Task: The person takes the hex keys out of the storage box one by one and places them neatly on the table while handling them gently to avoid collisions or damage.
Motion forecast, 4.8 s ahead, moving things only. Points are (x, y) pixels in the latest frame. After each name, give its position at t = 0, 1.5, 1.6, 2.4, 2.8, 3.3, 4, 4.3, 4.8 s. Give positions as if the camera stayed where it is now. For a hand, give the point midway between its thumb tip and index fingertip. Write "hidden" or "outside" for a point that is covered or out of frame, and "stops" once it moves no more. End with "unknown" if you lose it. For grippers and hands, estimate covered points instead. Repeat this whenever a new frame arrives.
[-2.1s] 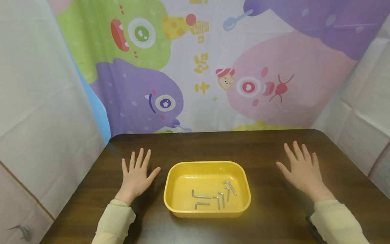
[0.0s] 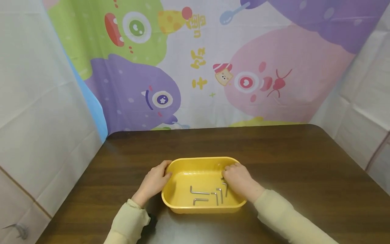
silver L-shaped hex key: (223, 179) (226, 177) (227, 175) (238, 168) (254, 167) (259, 172) (259, 183) (259, 185) (259, 186)
right hand: (224, 174) (224, 173) (224, 172) (232, 160) (246, 155) (251, 162) (252, 172) stops

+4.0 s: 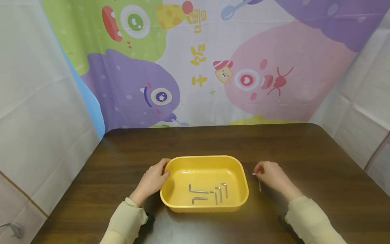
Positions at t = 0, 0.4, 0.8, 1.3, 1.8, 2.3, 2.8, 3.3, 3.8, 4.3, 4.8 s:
right hand: (251, 171) (250, 174) (251, 174) (251, 175) (251, 176) (251, 175) (246, 163) (228, 166) (221, 175) (220, 178) (221, 182)

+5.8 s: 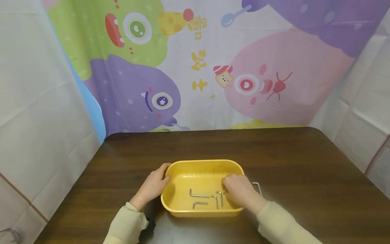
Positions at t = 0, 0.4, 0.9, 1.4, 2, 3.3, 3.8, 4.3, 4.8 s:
small silver L-shaped hex key: hidden (223, 187) (225, 184) (231, 179) (239, 174) (265, 178) (268, 187) stops
right hand: (225, 187) (223, 184) (224, 180) (226, 174) (233, 166) (256, 169) (260, 178) stops

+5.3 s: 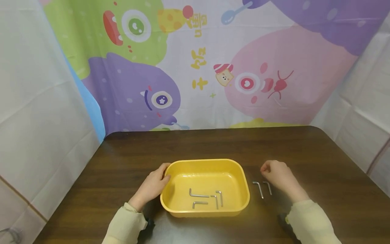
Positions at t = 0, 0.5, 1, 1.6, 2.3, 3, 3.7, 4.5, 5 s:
silver L-shaped hex key: (222, 197) (222, 197) (222, 197) (219, 192) (220, 194) (221, 193) (222, 192) (226, 185) (232, 184)
right hand: (257, 170) (234, 168) (217, 179) (214, 190) (219, 191) (220, 193) (220, 187) (224, 181) (229, 173)

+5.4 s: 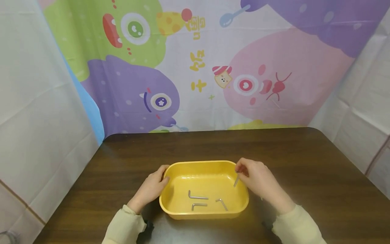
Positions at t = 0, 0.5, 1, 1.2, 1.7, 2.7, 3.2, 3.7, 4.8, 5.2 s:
silver L-shaped hex key: (236, 180) (244, 174) (257, 173) (260, 173) (267, 175) (274, 184) (275, 186) stops
right hand: (234, 170) (240, 165) (248, 163) (251, 162) (258, 164) (268, 175) stops

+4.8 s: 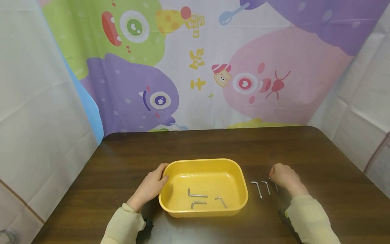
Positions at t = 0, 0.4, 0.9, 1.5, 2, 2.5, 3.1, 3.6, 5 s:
right hand: (267, 175) (267, 175) (263, 168) (248, 161) (235, 166) (223, 176) (218, 186) (217, 193) (220, 191)

